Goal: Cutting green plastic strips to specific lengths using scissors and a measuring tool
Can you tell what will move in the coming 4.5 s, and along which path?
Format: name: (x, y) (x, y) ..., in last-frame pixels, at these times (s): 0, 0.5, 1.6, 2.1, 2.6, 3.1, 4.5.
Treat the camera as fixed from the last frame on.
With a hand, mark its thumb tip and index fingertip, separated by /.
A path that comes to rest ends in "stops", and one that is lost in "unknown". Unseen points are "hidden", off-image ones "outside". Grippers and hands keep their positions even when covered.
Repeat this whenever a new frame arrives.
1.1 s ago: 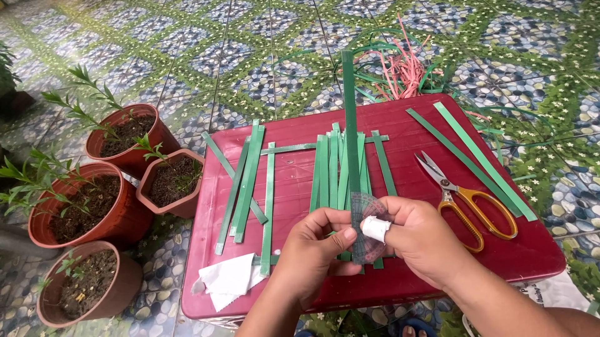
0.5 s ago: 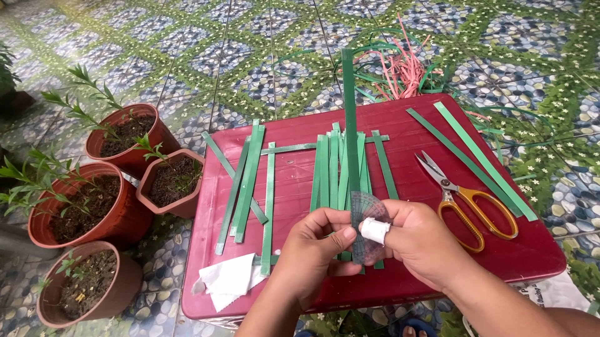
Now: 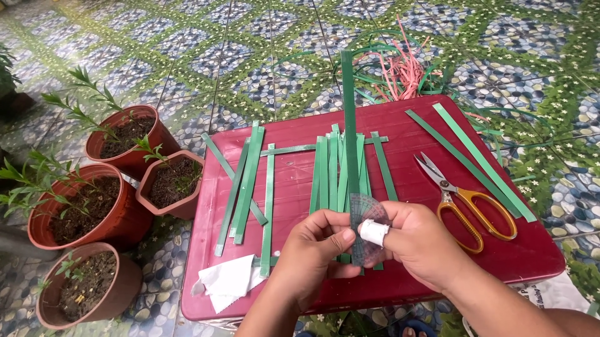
long green plastic strip: (352, 160) (330, 169) (321, 174) (339, 179) (359, 182) (363, 187) (362, 193)
clear plastic protractor: (368, 228) (360, 241) (358, 220) (371, 202) (377, 193) (375, 197) (373, 201)
left hand: (352, 233)/(352, 223) (337, 218)/(350, 213) (326, 221)/(335, 214) (335, 227)/(354, 226) (349, 234)/(354, 248) (351, 235)/(365, 246) (352, 238)/(354, 257)
right hand: (361, 231)/(351, 226) (355, 247)/(356, 255) (367, 224)/(356, 220) (379, 217)/(388, 202) (371, 208)/(366, 193) (367, 210)/(366, 201) (366, 212)/(364, 207)

